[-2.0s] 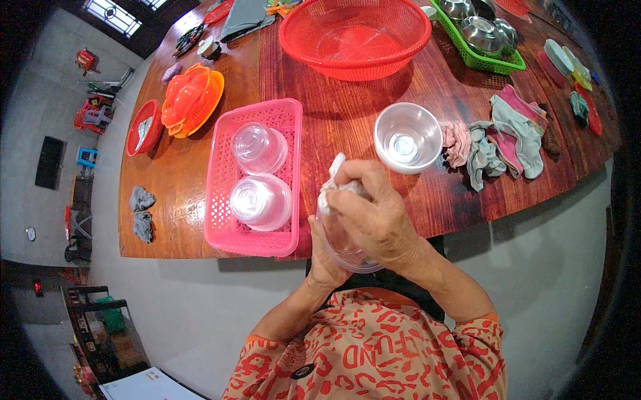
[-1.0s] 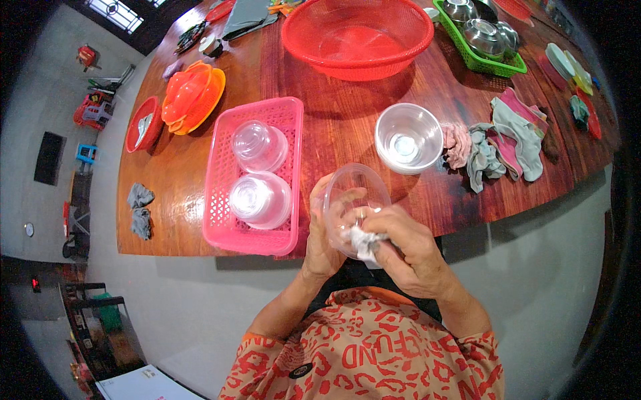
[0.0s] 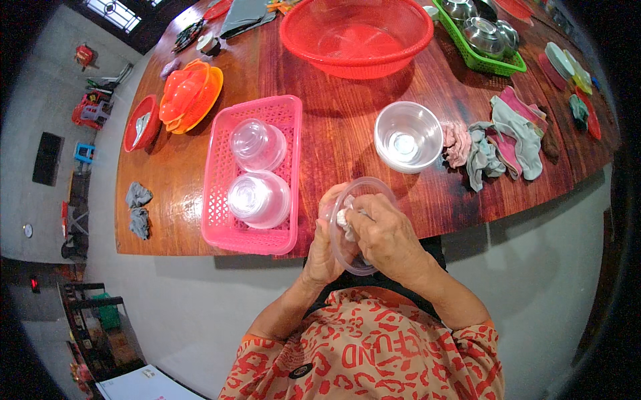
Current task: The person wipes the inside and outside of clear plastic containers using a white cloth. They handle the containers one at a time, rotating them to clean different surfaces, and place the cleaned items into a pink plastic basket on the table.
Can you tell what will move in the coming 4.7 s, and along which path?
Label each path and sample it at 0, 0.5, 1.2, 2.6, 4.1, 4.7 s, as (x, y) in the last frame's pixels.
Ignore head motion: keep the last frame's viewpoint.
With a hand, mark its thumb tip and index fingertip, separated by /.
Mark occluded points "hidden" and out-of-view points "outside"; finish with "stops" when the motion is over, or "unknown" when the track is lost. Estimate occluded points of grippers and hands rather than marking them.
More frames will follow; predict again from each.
white cloth: (346, 219) (366, 264) (373, 266) (359, 237) (363, 216) (387, 190)
clear plastic container: (363, 224) (358, 216) (386, 222) (376, 219) (367, 224) (376, 228)
left hand: (314, 218)/(342, 189) (311, 210)/(340, 178) (381, 272)/(385, 242) (386, 252)/(383, 239) (387, 253)/(380, 225) (385, 275)/(373, 260)
right hand: (356, 229)/(354, 220) (373, 271)/(366, 258) (390, 267)/(390, 254) (374, 244)/(369, 234) (373, 224)/(369, 210) (390, 194)/(381, 188)

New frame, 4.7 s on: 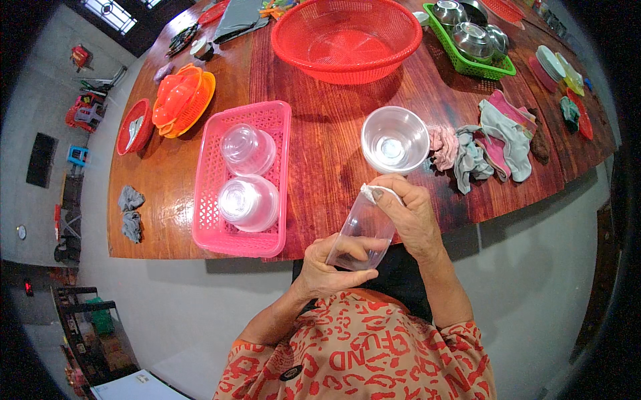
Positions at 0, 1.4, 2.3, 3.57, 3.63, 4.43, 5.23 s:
white cloth: (373, 192) (385, 196) (351, 230) (380, 193) (378, 192) (375, 200) (364, 208)
clear plastic container: (363, 230) (343, 212) (345, 204) (357, 227) (356, 226) (346, 210) (367, 227)
left hand: (373, 276)/(360, 261) (319, 230)/(325, 204) (328, 218)/(326, 216) (310, 226)/(339, 254) (303, 220)/(334, 251) (300, 194)/(321, 222) (338, 235)/(363, 251)
right hand: (376, 196)/(367, 190) (391, 212)/(382, 190) (358, 255)/(350, 238) (385, 195)/(372, 189) (388, 193)/(374, 188) (380, 222)/(377, 198) (376, 206)/(367, 199)

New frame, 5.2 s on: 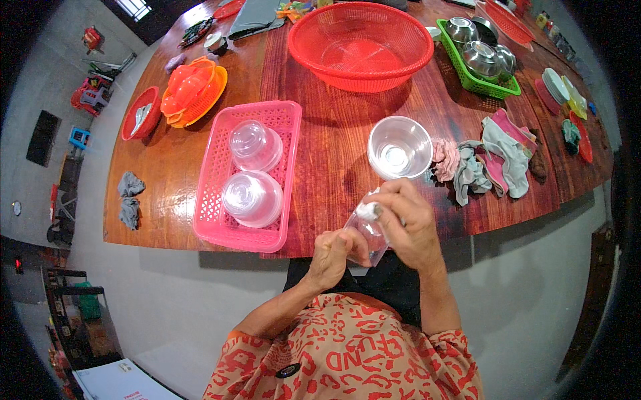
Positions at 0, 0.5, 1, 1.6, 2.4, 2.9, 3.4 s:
white cloth: (368, 211) (389, 219) (371, 225) (397, 247) (338, 228) (280, 154) (278, 157)
clear plastic container: (369, 230) (355, 216) (346, 203) (349, 206) (272, 189) (237, 135) (248, 141)
left hand: (341, 234)/(362, 253) (308, 204)/(334, 233) (314, 196)/(341, 214) (339, 215)/(346, 224) (293, 228)/(235, 170) (250, 161)/(220, 127) (253, 166)/(234, 139)
right hand: (379, 209)/(371, 202) (391, 212)/(380, 208) (377, 231)/(375, 216) (398, 235)/(390, 224) (335, 214)/(319, 181) (272, 141)/(267, 135) (273, 148)/(268, 140)

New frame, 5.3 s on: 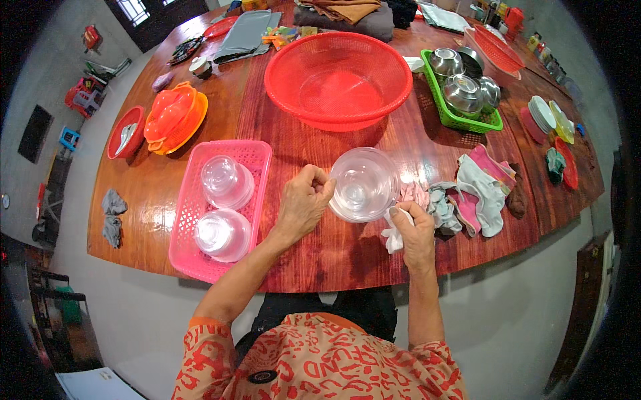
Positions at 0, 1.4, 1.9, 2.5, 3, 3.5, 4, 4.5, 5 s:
white cloth: (396, 232) (380, 266) (305, 276) (295, 291) (314, 278) (310, 280) (286, 282) (302, 288) hidden
clear plastic container: (364, 184) (311, 253) (324, 262) (318, 270) (324, 274) (320, 276) stops
left hand: (333, 179)/(325, 187) (307, 281)/(289, 224) (318, 282)/(303, 235) (278, 241)/(316, 230) (287, 241)/(322, 237) (279, 248)/(314, 237) (270, 247)/(312, 237) stops
right hand: (392, 210)/(390, 211) (381, 266)/(384, 249) (323, 297)/(315, 281) (310, 312)/(299, 289) (324, 290)/(322, 281) (317, 264)/(318, 256) (292, 286)/(283, 275) (306, 274)/(304, 261) (302, 268)/(300, 257)

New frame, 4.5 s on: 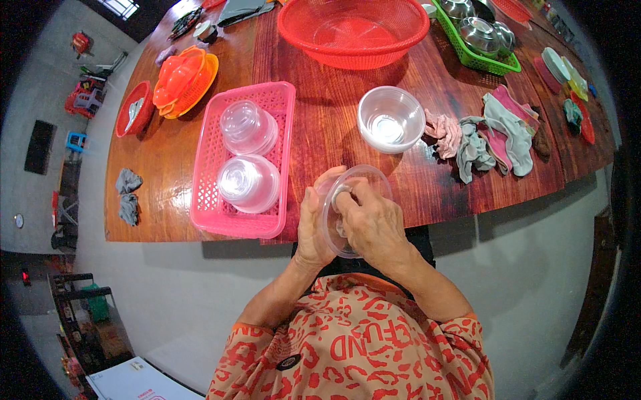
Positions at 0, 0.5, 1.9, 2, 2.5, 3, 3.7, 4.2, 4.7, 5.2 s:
white cloth: (342, 228) hidden (335, 230) (334, 235) (364, 188) (351, 228) (364, 190) (348, 240) (350, 195) (343, 186)
left hand: (306, 186)/(342, 171) (304, 185)/(344, 171) (322, 181)/(348, 170) (320, 182)/(346, 169) (328, 175)/(353, 169) (316, 171)/(350, 164) (326, 186)/(353, 174) (328, 191)/(357, 181) (316, 185)/(350, 173) (306, 192)/(343, 177)
right hand: (345, 212)/(342, 198) (341, 205)/(339, 191) (360, 243)/(343, 236) (358, 248)/(339, 241) (373, 207)/(366, 189) (358, 241)/(351, 229) (374, 211)/(371, 198) (362, 250)/(356, 246) (358, 216)/(358, 204) (343, 210)/(342, 199)

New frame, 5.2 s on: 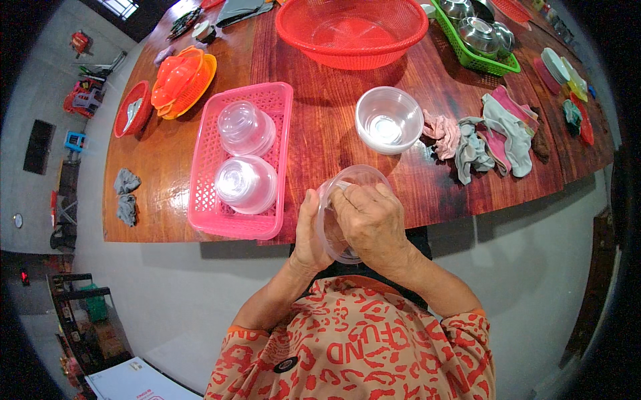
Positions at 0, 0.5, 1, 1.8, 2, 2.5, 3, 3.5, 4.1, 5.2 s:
white cloth: (340, 188) (328, 211) (347, 223) (356, 211) (347, 221) (346, 207) (344, 192) (322, 209) (326, 204) (330, 176)
clear plastic container: (353, 213) (351, 212) (356, 218) (359, 218) (358, 217) (357, 212) (355, 203) (354, 209) (354, 201) (338, 197)
left hand: (303, 193)/(341, 178) (302, 187)/(349, 174) (321, 189)/(352, 180) (326, 188)/(359, 185) (322, 187)/(354, 180) (303, 193)/(346, 181) (310, 191)/(350, 182) (309, 178)/(343, 172) (306, 182)/(340, 167) (283, 183)/(319, 161)
right hand: (340, 212)/(339, 201) (330, 233)/(328, 222) (357, 235)/(353, 229) (365, 232)/(366, 225) (361, 235)/(365, 232) (336, 208)/(332, 197) (344, 197)/(337, 188) (331, 220)/(329, 211) (336, 224)/(332, 216) (337, 198)/(330, 176)

